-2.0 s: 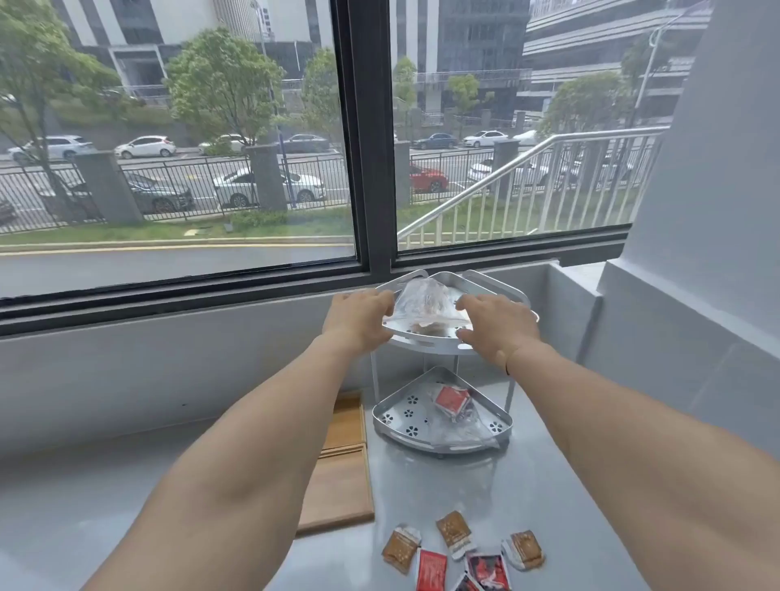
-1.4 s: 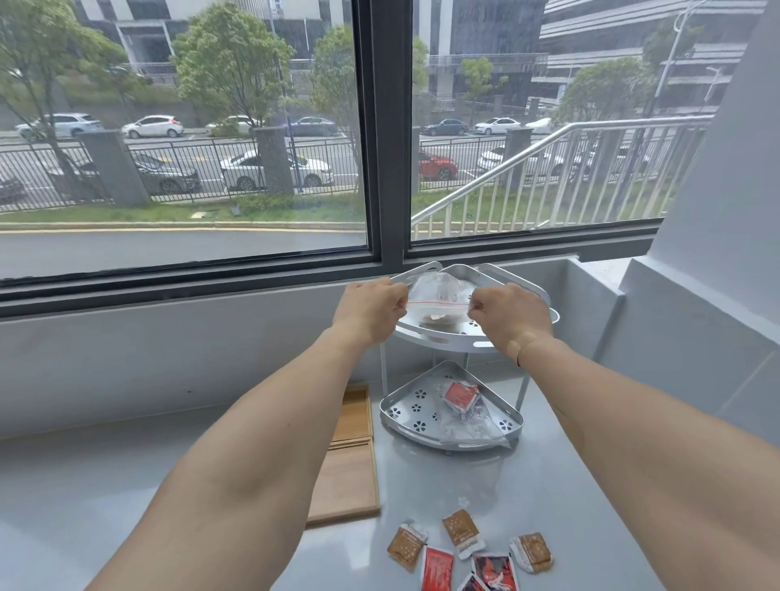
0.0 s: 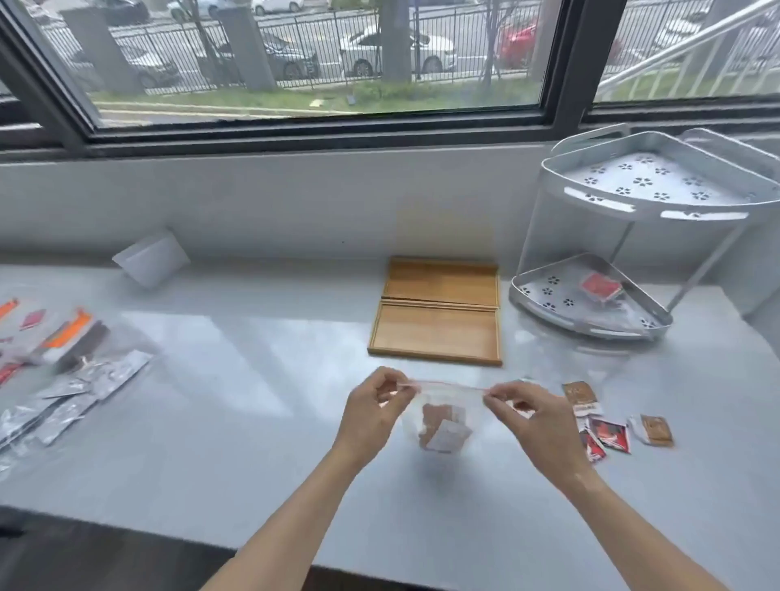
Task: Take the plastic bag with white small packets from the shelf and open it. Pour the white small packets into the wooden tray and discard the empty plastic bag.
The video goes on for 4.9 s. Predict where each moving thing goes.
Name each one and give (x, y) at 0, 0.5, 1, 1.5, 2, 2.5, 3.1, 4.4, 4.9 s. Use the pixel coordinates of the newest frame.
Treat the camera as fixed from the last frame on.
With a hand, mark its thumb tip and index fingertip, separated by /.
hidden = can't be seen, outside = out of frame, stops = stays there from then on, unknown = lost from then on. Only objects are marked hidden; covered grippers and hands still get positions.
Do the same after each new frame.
clear zip bag (for white packets): (444, 417) (440, 440) (436, 441) (438, 444) (446, 452) (448, 448) (475, 437) (417, 322) (412, 283)
bunch of white and brown packets: (444, 428) (440, 453) hidden hidden hidden (451, 480) (468, 454) (410, 352) (399, 307)
left hand: (413, 392)/(409, 391) (417, 409)/(413, 398) (431, 447)/(439, 460) (442, 445)/(440, 458) (442, 451)/(441, 464) (432, 439)/(424, 451) (437, 416)/(424, 429) (393, 358)/(405, 352) (378, 287)/(379, 286)
right hand: (487, 405)/(486, 405) (475, 446)/(474, 444) (438, 467)/(446, 456) (440, 459)/(445, 456) (448, 449)/(455, 463) (477, 435)/(490, 442) (538, 414)/(554, 427) (442, 294)/(439, 289) (453, 273)/(451, 272)

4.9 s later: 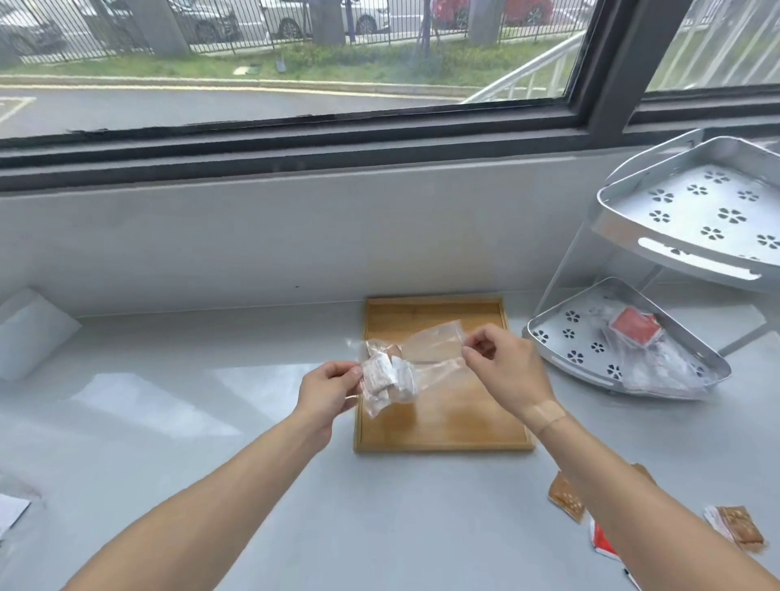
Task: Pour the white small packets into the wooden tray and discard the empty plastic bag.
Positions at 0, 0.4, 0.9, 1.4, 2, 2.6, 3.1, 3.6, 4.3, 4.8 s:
clear zip bag (for white packets): (408, 366) (418, 318) (421, 298) (402, 279) (397, 283) (521, 372) outside outside outside outside
bunch of white and brown packets: (386, 377) (391, 324) (434, 318) (432, 325) stops
left hand: (358, 369)/(361, 368) (371, 301)/(373, 305) (372, 262)/(384, 257) (351, 231)/(365, 224) (325, 249)/(339, 246) (429, 348)/(442, 345) (748, 473)/(744, 463) outside outside outside
right hand: (467, 349)/(465, 349) (474, 324)/(473, 321) (458, 334)/(467, 335) (435, 317)/(439, 320) (454, 304)/(456, 307) (606, 392)/(609, 385) outside outside outside outside

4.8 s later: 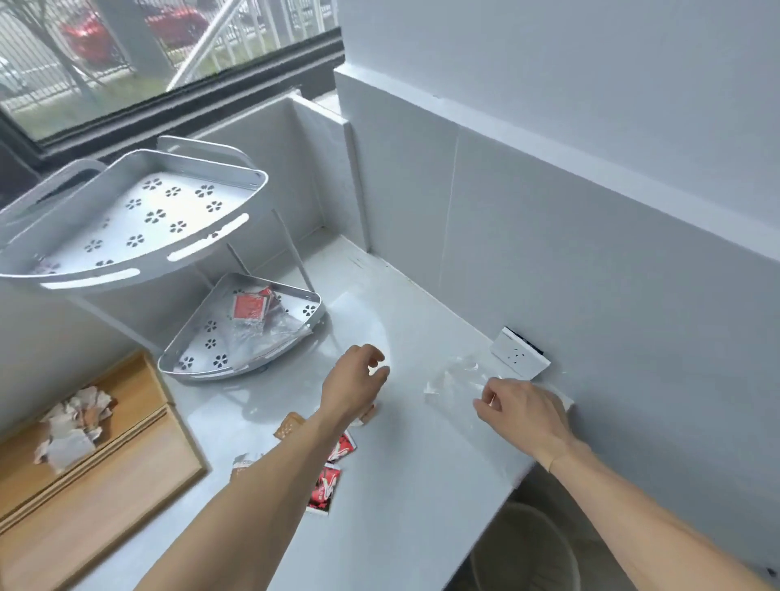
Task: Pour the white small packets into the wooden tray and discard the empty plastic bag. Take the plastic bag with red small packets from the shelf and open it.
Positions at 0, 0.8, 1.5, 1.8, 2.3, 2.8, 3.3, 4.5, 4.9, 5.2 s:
clear zip bag (for red packets): (262, 322) (262, 322) (250, 317) (219, 342) (112, 536) outside outside outside outside outside
bunch of red packets: (251, 306) (251, 306) (250, 315) (229, 352) (137, 546) outside hidden outside outside outside
left hand: (379, 367)/(378, 360) (251, 372)/(243, 350) (203, 349)/(214, 337) (145, 360)/(154, 347) (5, 536)/(17, 529) outside outside outside outside outside
right hand: (472, 396)/(480, 400) (309, 345)/(299, 327) (279, 300)/(278, 309) (230, 307)/(233, 311) (119, 495)/(104, 491) outside outside outside outside outside

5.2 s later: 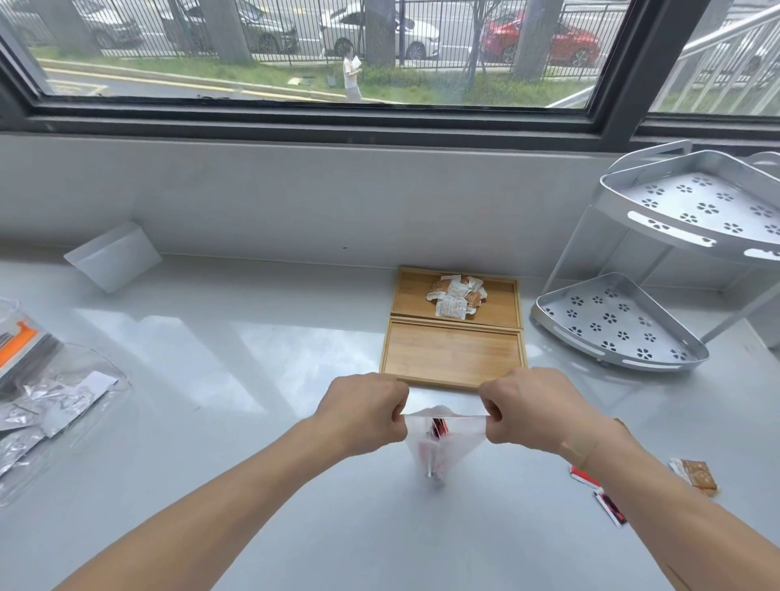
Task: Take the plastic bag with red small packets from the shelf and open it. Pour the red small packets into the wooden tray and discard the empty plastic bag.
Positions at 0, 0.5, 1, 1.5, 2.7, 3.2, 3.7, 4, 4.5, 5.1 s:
clear zip bag (for red packets): (441, 444) (425, 435) (412, 398) (400, 331) (435, 307) (427, 297) (419, 293) (464, 326) (652, 458) outside
bunch of red packets: (436, 453) (416, 446) (418, 429) (383, 358) (438, 332) (442, 341) (448, 345) stops
left hand: (396, 409)/(392, 409) (422, 397)/(417, 405) (373, 387)/(381, 403) (369, 354)/(380, 351) (416, 266)/(423, 271) (409, 249)/(414, 253) (391, 240)/(396, 245) (416, 289)/(423, 291) (576, 382)/(593, 386) (744, 513)/(761, 524)
right hand: (500, 415)/(504, 412) (430, 412)/(437, 396) (402, 366)/(396, 364) (435, 304)/(434, 301) (462, 345)/(467, 344) (454, 330)/(456, 329) (449, 323)/(447, 322) (509, 351)/(504, 348) (722, 494)/(721, 508) outside

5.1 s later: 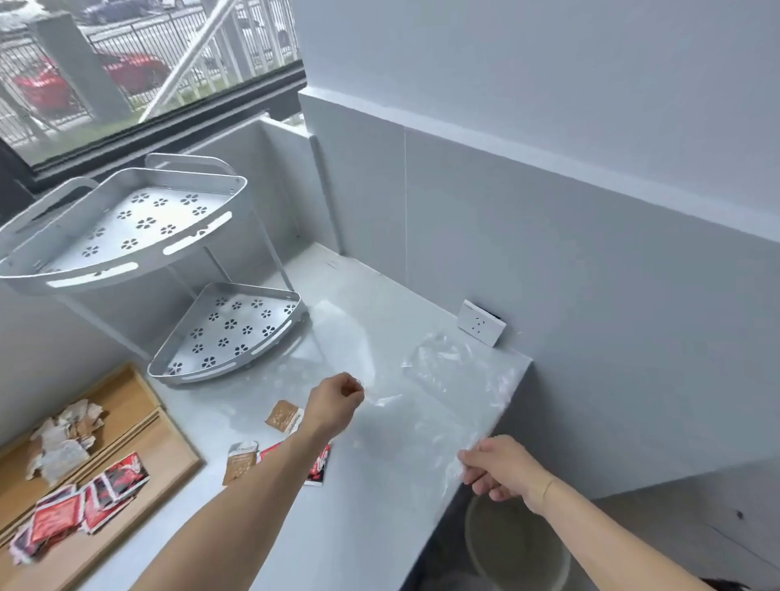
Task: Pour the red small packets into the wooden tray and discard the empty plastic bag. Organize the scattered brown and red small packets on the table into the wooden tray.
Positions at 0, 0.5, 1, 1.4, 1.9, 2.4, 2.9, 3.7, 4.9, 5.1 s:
clear zip bag (for red packets): (412, 436) (422, 435) (430, 449) stops
brown and white packet: (241, 463) (241, 463) (241, 463) (240, 464) (238, 466) (235, 467) (237, 459) (132, 529) (10, 491) (5, 491)
brown and white packet: (285, 417) (285, 417) (285, 417) (285, 417) (288, 420) (235, 450) (245, 451) (145, 518) (36, 487) (33, 485)
brown and white packet: (340, 388) (340, 388) (340, 388) (340, 388) (333, 390) (326, 393) (332, 391) (222, 441) (113, 424) (110, 423)
left hand: (357, 397)/(363, 396) (369, 390)/(376, 392) (345, 399)/(346, 397) (266, 439)/(270, 415) (276, 422)/(287, 406) (233, 456)/(219, 441) (244, 467)/(232, 462) (130, 537)/(135, 535) (7, 501)/(8, 484) (0, 501)/outside
right hand: (458, 456)/(464, 470) (469, 450)/(474, 474) (424, 406)/(445, 416) (340, 383)/(332, 379) (341, 386)/(326, 379) (333, 397)/(322, 393) (335, 398)/(334, 388) (230, 447)/(225, 443) (111, 416)/(111, 410) (106, 414)/(108, 404)

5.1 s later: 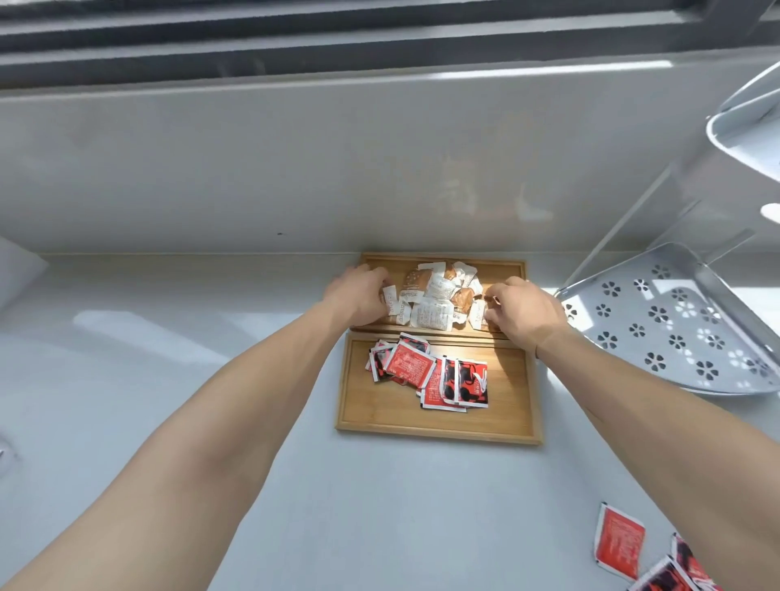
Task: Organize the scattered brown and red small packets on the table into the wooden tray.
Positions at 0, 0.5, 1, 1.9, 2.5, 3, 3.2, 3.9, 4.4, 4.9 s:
red packet with white edges: (619, 541) (619, 541) (619, 541) (654, 575) outside (587, 562) (516, 520) (397, 400) (395, 406) hidden
red and black packet: (664, 579) (664, 579) (664, 579) (664, 579) outside (578, 572) (517, 525) (401, 403) (400, 408) hidden
red and black packet: (695, 564) (695, 564) (695, 564) (765, 587) (741, 580) (657, 531) (601, 496) (492, 410) (487, 408) (507, 433)
left hand: (382, 305)/(386, 281) (477, 382)/(479, 357) (617, 553)/(611, 488) (650, 573)/(662, 552) outside/(659, 565) (571, 558)/(590, 543) (507, 525)/(521, 513) (393, 402)/(403, 386) (391, 403)/(389, 376) (448, 444)/(434, 411)
right hand: (489, 305)/(490, 292) (604, 404)/(603, 382) outside/(728, 542) outside outside/(736, 561) (671, 541)/(645, 518) (619, 507)/(594, 485) (508, 404)/(488, 395) (502, 404)/(500, 393) (545, 461)/(547, 440)

